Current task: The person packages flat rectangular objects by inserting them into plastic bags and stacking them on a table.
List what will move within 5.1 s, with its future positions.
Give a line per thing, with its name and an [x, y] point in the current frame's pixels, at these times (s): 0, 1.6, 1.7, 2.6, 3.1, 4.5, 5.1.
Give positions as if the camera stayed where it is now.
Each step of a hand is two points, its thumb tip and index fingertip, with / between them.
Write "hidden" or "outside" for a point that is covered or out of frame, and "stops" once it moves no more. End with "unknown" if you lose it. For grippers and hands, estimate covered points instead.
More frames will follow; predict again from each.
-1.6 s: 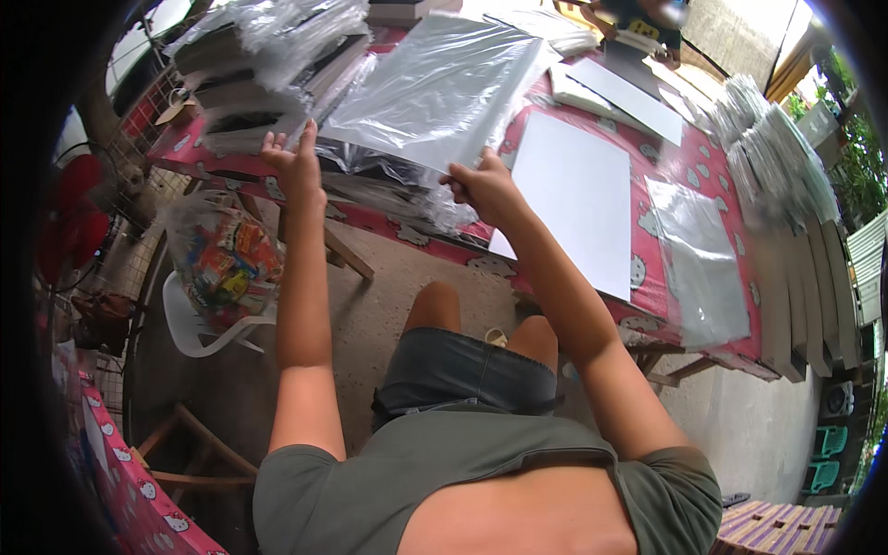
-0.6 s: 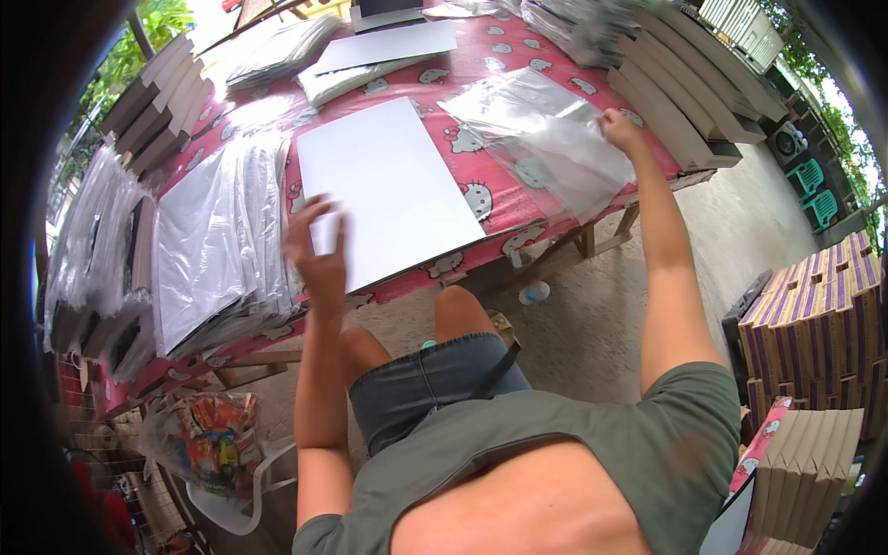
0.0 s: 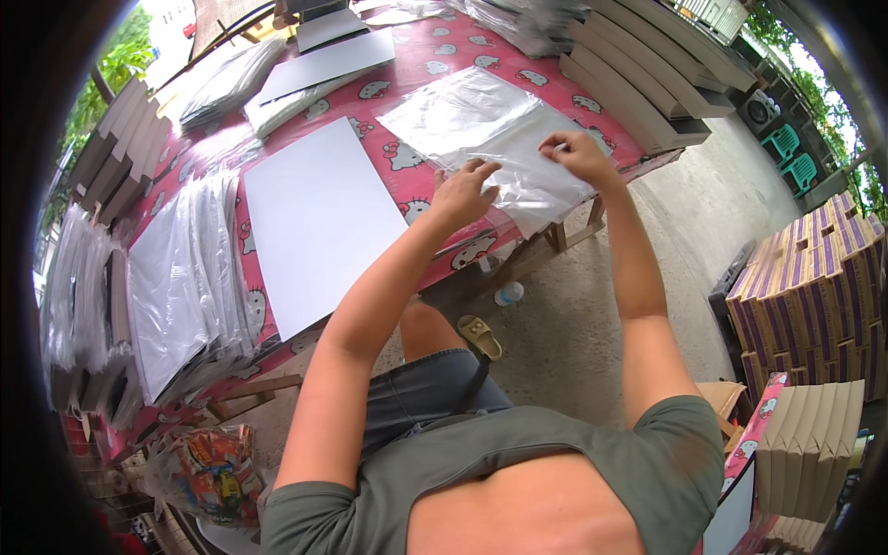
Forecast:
clear plastic bag: [493, 142] [262, 182] [266, 179] [252, 259] [312, 401] [344, 375] [366, 320]
left hand: [500, 189]/[495, 162] [151, 175]/[167, 180] [163, 170]/[176, 176] [166, 255]/[174, 247] [228, 416]/[235, 367] [230, 374]/[269, 344] [273, 338]/[273, 333]
right hand: [534, 164]/[534, 157] [469, 144]/[477, 121] [484, 130]/[493, 109] [296, 151]/[289, 151] [411, 341]/[399, 341] [423, 336]/[430, 341] [427, 265]/[432, 260]

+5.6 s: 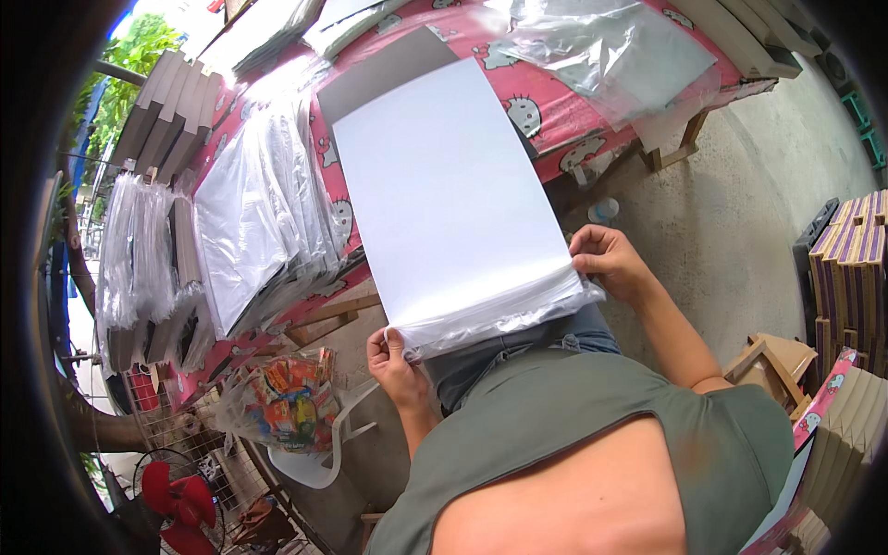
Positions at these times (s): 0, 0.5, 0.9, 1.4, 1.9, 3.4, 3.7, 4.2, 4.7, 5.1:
black-and-white board: [451, 201] [316, 53] [352, 51] [453, 233] [418, 240] [199, 257] stops
clear plastic bag: [493, 312] [247, 2] [328, 40] [452, 219] [403, 216] [199, 257] stops
clear plastic bag: hidden hidden hidden hidden hidden [594, 169] [459, 223] [459, 285] [443, 278] [442, 284]
left hand: [388, 331]/[390, 327] [188, 129]/[194, 117] [326, 129]/[323, 123] [420, 367]/[423, 362] [382, 357]/[379, 347] [430, 301]/[322, 202] [398, 208]/[408, 201] [429, 262]/[353, 180] [369, 242]/[366, 255] [351, 241]/[364, 237]
right hand: [575, 260]/[573, 248] outside [467, 31]/[479, 6] [585, 304]/[584, 289] [513, 185]/[495, 149] [537, 197]/[512, 165] [537, 48]/[506, 48] [404, 221]/[404, 212] [485, 184]/[466, 183] [482, 283]/[485, 290]

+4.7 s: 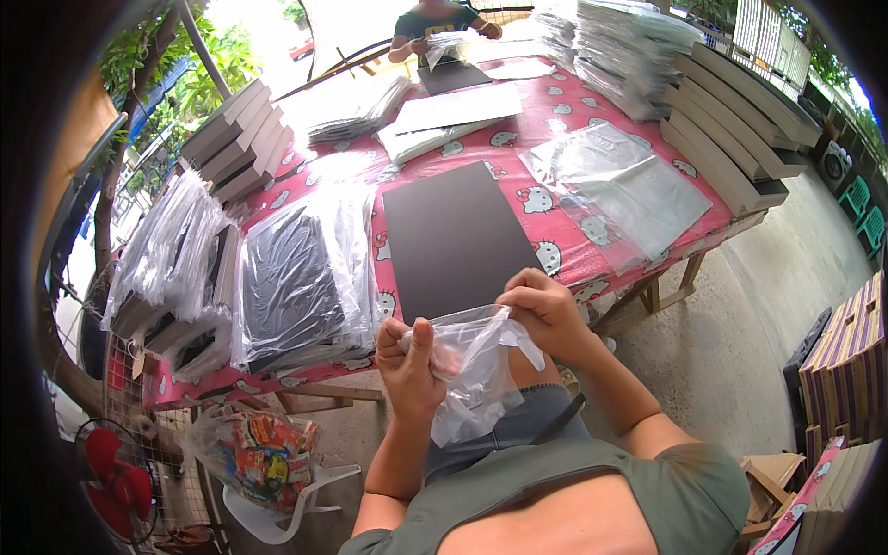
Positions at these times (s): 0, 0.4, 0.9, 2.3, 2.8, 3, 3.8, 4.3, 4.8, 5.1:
black-and-white board: [458, 239] [458, 239] [458, 239] [479, 292] [420, 183] [423, 180] [467, 347] [442, 272] [422, 278] [269, 254]
clear plastic bag: [472, 368] [466, 375] [473, 375] [503, 402] [387, 131] [419, 166] [463, 347] [439, 269] [421, 278] [269, 254]
left hand: [421, 327]/[415, 337] [400, 323]/[412, 323] [348, 371]/[362, 360] [409, 400]/[410, 400] [251, 210]/[252, 196] [364, 261]/[366, 272] [418, 454]/[392, 425] [387, 340]/[377, 338] [335, 358]/[321, 356] [217, 364]/[212, 355]
right hand: [515, 303]/[502, 300] [500, 379]/[500, 386] [544, 365]/[530, 367] [570, 370]/[565, 366] [545, 106]/[539, 104] [519, 210]/[521, 214] [578, 406]/[593, 361] [522, 306]/[523, 302] [542, 353]/[538, 351] [491, 284]/[492, 252]

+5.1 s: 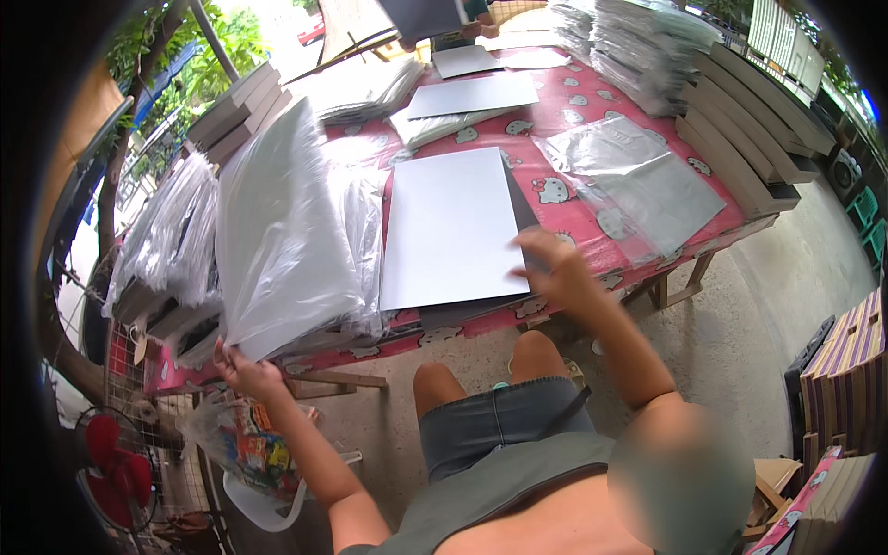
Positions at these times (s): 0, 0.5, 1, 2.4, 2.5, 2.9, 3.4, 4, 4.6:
black-and-white board: [282, 236] [306, 264] [308, 274] stops
clear plastic bag: [282, 236] [306, 264] [308, 274] stops
clear plastic bag: hidden [633, 162] [558, 229] [524, 275] [533, 302] [521, 311] [494, 382] [514, 379] [469, 393]
pile of clear plastic bags: [631, 183] [647, 166] [614, 240] [664, 183] [664, 183] [655, 164] [648, 192] stops
left hand: [225, 347]/[220, 338] [257, 331]/[229, 326] [535, 269]/[532, 245] [496, 290]/[478, 271] [470, 320]/[458, 303] [422, 366]/[415, 348] [466, 381]/[463, 367] [472, 362]/[479, 365] [382, 348]/[406, 322]
right hand: [513, 275]/[516, 242] [680, 183]/[683, 189] [567, 250]/[564, 227] [533, 285]/[524, 276] [592, 232]/[583, 221] [658, 204]/[670, 184] [513, 361]/[511, 356] [531, 320]/[527, 316] [562, 394]/[551, 386]

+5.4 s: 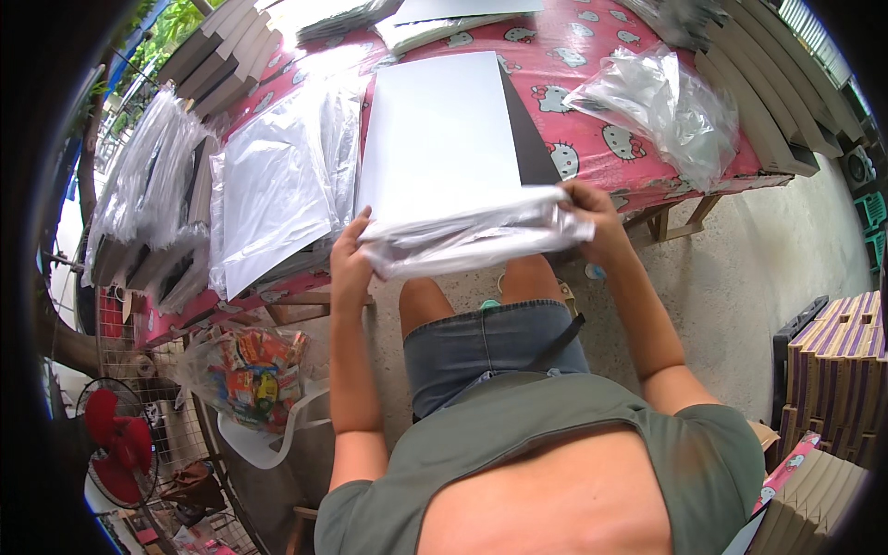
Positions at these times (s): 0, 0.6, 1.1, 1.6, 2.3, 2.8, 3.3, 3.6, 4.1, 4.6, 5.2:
black-and-white board: [438, 142] [452, 182] [451, 187] [459, 175] [462, 17] [488, 249] [475, 251] [479, 240] [282, 195] [269, 191] [269, 191]
clear plastic bag: [475, 233] [486, 280] [459, 289] [463, 258] [461, 11] [475, 195] [475, 242] [479, 241] [283, 195] [269, 191] [269, 191]
clear plastic bag: hidden hidden hidden hidden hidden hidden hidden hidden hidden [669, 98] [485, 187]
left hand: [375, 229]/[382, 222] [388, 299]/[382, 291] [364, 268]/[362, 267] [353, 263]/[350, 240] [367, 92]/[360, 74] [425, 284]/[386, 202] [373, 352]/[360, 318] [378, 341]/[378, 328] [241, 289]/[196, 298] [286, 222]/[257, 223] [451, 200]/[434, 196]
right hand: [557, 208]/[544, 193] [576, 236]/[570, 225] [542, 276]/[546, 253] [542, 248]/[532, 236] [584, 35]/[584, 18] [557, 230]/[556, 165] [593, 333]/[582, 290] [601, 307]/[602, 282] [327, 211]/[341, 181] [675, 116]/[697, 111] [512, 188]/[522, 186]

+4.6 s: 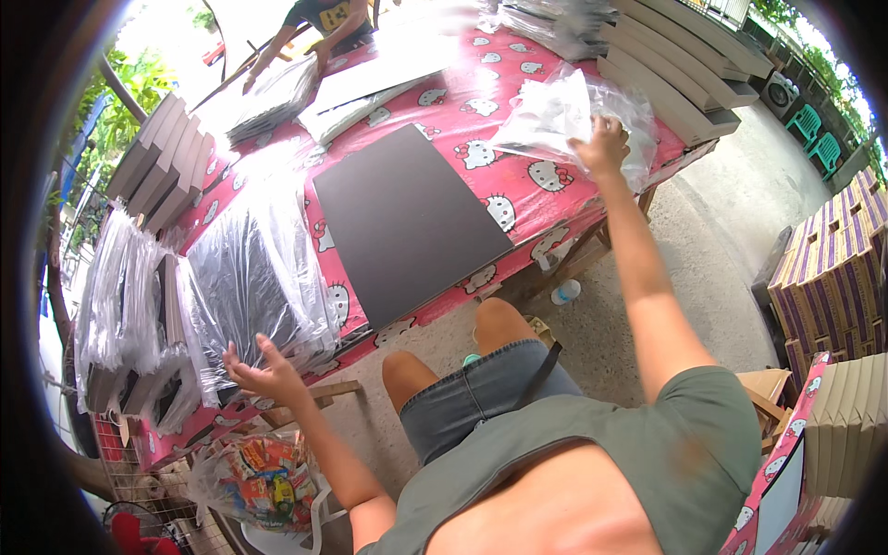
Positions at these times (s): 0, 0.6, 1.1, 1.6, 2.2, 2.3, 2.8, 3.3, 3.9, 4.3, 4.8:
black-and-white board: [408, 222] [408, 222] [408, 222] [408, 222] [408, 222] [408, 222] [408, 222] [417, 266] [402, 265] [371, 146] [371, 155]
clear plastic bag: [569, 118] [423, 268] [442, 320] [437, 378] [430, 374] [493, 337] [446, 315] [458, 367] [368, 198] [308, 28] [358, 134]
left hand: [258, 338]/[232, 345] [398, 288]/[382, 288] [431, 319]/[418, 293] [283, 406]/[303, 368] [341, 396]/[371, 363] [405, 391]/[407, 375] [363, 321]/[364, 325] [356, 386]/[355, 379] [266, 233]/[274, 233] [183, 152]/[195, 144] [315, 246]/[306, 244]
right hand: [579, 132]/[598, 120] [447, 261]/[456, 256] [455, 266]/[464, 267] [530, 366]/[513, 365] [513, 332]/[504, 331] [536, 237]/[521, 243] [501, 249]/[501, 236] [545, 295]/[536, 264] [468, 131]/[474, 148] outside/[471, 8] [472, 131]/[467, 113]

